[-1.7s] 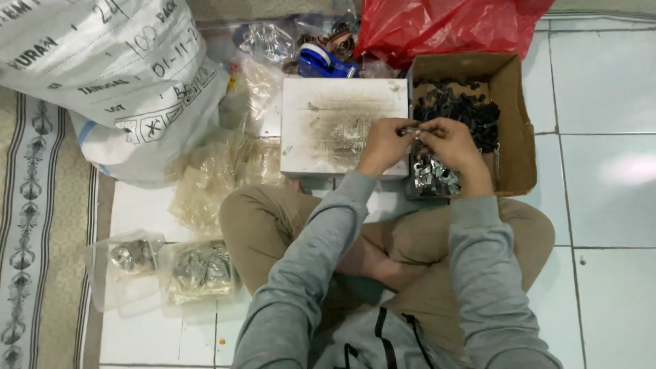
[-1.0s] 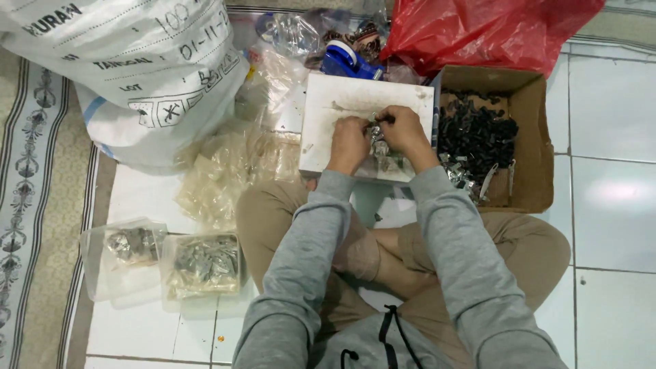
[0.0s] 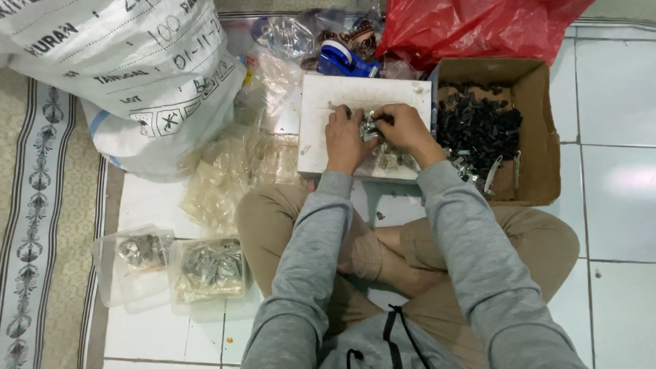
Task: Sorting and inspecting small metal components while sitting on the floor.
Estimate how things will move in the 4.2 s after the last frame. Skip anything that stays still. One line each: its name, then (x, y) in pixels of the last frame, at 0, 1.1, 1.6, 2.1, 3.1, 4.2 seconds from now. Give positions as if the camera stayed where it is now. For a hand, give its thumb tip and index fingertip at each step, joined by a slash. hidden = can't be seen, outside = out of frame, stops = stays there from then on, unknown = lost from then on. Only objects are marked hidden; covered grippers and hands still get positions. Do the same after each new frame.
handful of silver metal clips: hidden (468, 168) (459, 169) (458, 168) (457, 164) (368, 116)
left hand: (374, 142)/(361, 113) (453, 181)/(459, 175) (451, 172)/(455, 166) (454, 172)/(457, 167) (451, 167)/(453, 160) (348, 122)/(348, 102)
right hand: (378, 122)/(372, 116) (462, 176)/(464, 184) (462, 180)/(459, 181) (460, 172)/(455, 175) (459, 173)/(465, 169) (376, 125)/(379, 114)

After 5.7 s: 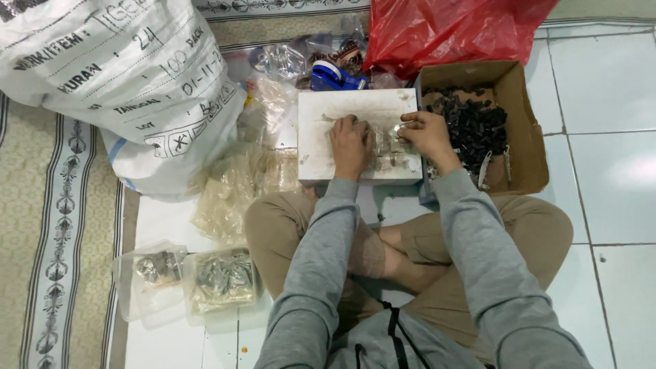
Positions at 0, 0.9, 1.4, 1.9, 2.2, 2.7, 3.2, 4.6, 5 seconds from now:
small clear plastic bag: hidden hidden hidden hidden hidden (261, 155) (342, 146) (379, 137) (386, 142)
left hand: (371, 134)/(366, 127) (338, 153)/(324, 138) (349, 148)/(339, 136) (342, 146)/(338, 138) (295, 151)/(290, 148) (281, 156)/(287, 162) (328, 143)/(331, 132) (377, 138)/(375, 135) (390, 157)/(393, 122)
right hand: (400, 131)/(402, 118) (451, 162)/(450, 156) (358, 125)/(359, 120) (355, 160)/(369, 131) (353, 159)/(372, 131) (354, 156)/(373, 130) (379, 147)/(373, 135) (385, 136)/(380, 128) (389, 137)/(391, 136)

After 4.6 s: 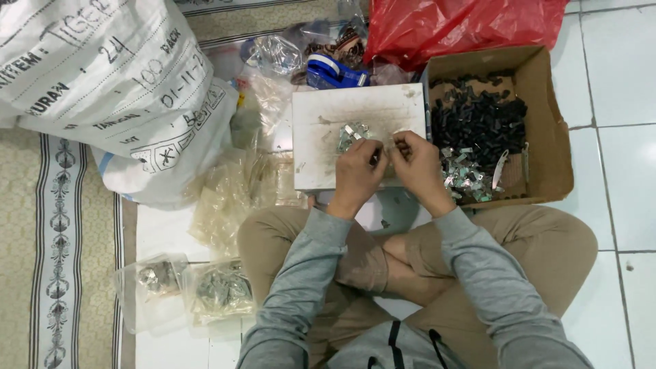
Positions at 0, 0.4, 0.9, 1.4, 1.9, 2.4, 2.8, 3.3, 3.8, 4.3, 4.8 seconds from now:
small clear plastic bag: (387, 150) (395, 155) (387, 150) (375, 149) (369, 153) (343, 134) (355, 143) (351, 133) (315, 129) (322, 133) (326, 129)
left hand: (384, 152)/(382, 150) (399, 174)/(402, 136) (400, 165)/(393, 135) (388, 163)/(383, 135) (385, 165)/(383, 140) (352, 145)/(343, 123) (363, 158)/(356, 125) (360, 149)/(352, 118) (332, 139)/(316, 113) (336, 140)/(322, 117) (337, 142)/(325, 117)
right hand: (393, 147)/(389, 139) (398, 148)/(401, 146) (401, 147)/(402, 133) (383, 145)/(389, 141) (379, 152)/(375, 147) (393, 136)/(388, 129) (376, 136)/(376, 128) (366, 124)/(365, 116) (351, 163)/(344, 141) (366, 151)/(356, 142) (371, 130)/(363, 124)

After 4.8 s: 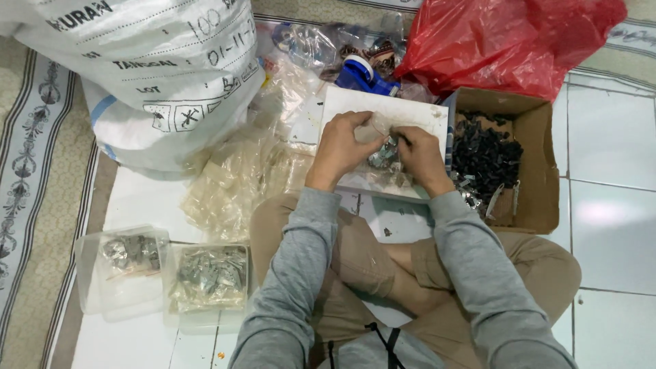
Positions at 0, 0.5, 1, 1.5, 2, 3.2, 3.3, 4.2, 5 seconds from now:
small clear plastic bag: (372, 127) (385, 132) (389, 136) (393, 129) (374, 120) (376, 125) (377, 124) (379, 128) (382, 129)
pinch of silver metal clips: (397, 137) (408, 123) (399, 126) (404, 117) hidden hidden hidden hidden hidden
pinch of silver metal clips: hidden hidden hidden hidden hidden (394, 144) (394, 142) (401, 138) (394, 111)
left hand: (383, 142)/(372, 116) (389, 149)/(382, 119) (401, 149)/(392, 125) (405, 139)/(395, 115) (391, 129)/(376, 107) (392, 134)/(376, 114) (392, 134)/(376, 114) (391, 139)/(377, 116) (399, 143)/(387, 119)
right hand: (399, 139)/(393, 131) (415, 128)/(410, 120) (407, 131)/(400, 123) (411, 121)/(407, 99) (368, 165)/(387, 128) (393, 156)/(389, 136) (393, 155)/(388, 135) (393, 146)/(395, 136) (394, 115)/(400, 107)

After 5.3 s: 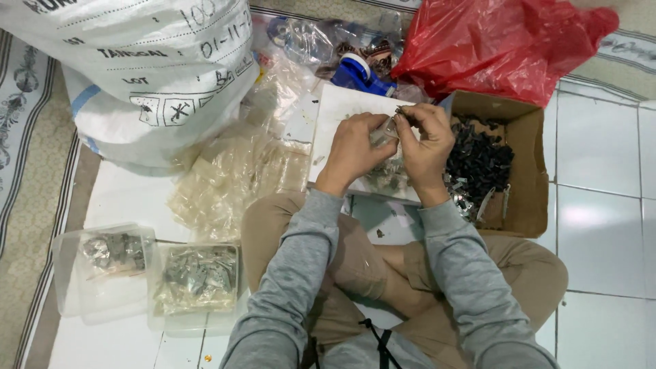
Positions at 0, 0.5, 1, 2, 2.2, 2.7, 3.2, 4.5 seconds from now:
small clear plastic bag: (384, 132) (384, 135) (388, 140) (382, 132) (373, 125) (364, 132) (366, 138) (372, 136)
pinch of silver metal clips: (399, 112) (395, 122) (392, 131) hidden hidden hidden hidden hidden
left hand: (400, 145)/(390, 122) (394, 145)/(388, 119) (392, 153)/(389, 126) (392, 141)/(387, 117) (381, 136)/(376, 107) (372, 137)/(364, 114) (373, 147)/(365, 125) (381, 146)/(377, 124)
right hand: (398, 115)/(405, 109) (397, 122)/(405, 115) (394, 134)/(395, 126) (406, 117)/(401, 116) (382, 172)/(384, 137) (373, 159)/(373, 143) (384, 166)/(384, 142) (380, 129)/(376, 120)

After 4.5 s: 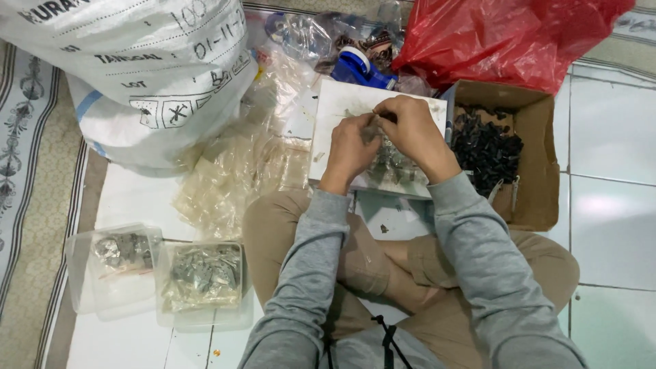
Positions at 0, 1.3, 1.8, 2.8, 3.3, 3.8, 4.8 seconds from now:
pinch of silver metal clips: hidden hidden (384, 142) (388, 137) (398, 119) (392, 118) (381, 115)
right hand: (378, 122)/(374, 112) (389, 159)/(400, 131) (386, 153)/(382, 142) (389, 147)/(385, 134) (403, 124)/(405, 100) (382, 120)/(379, 99) (383, 119)/(381, 113)

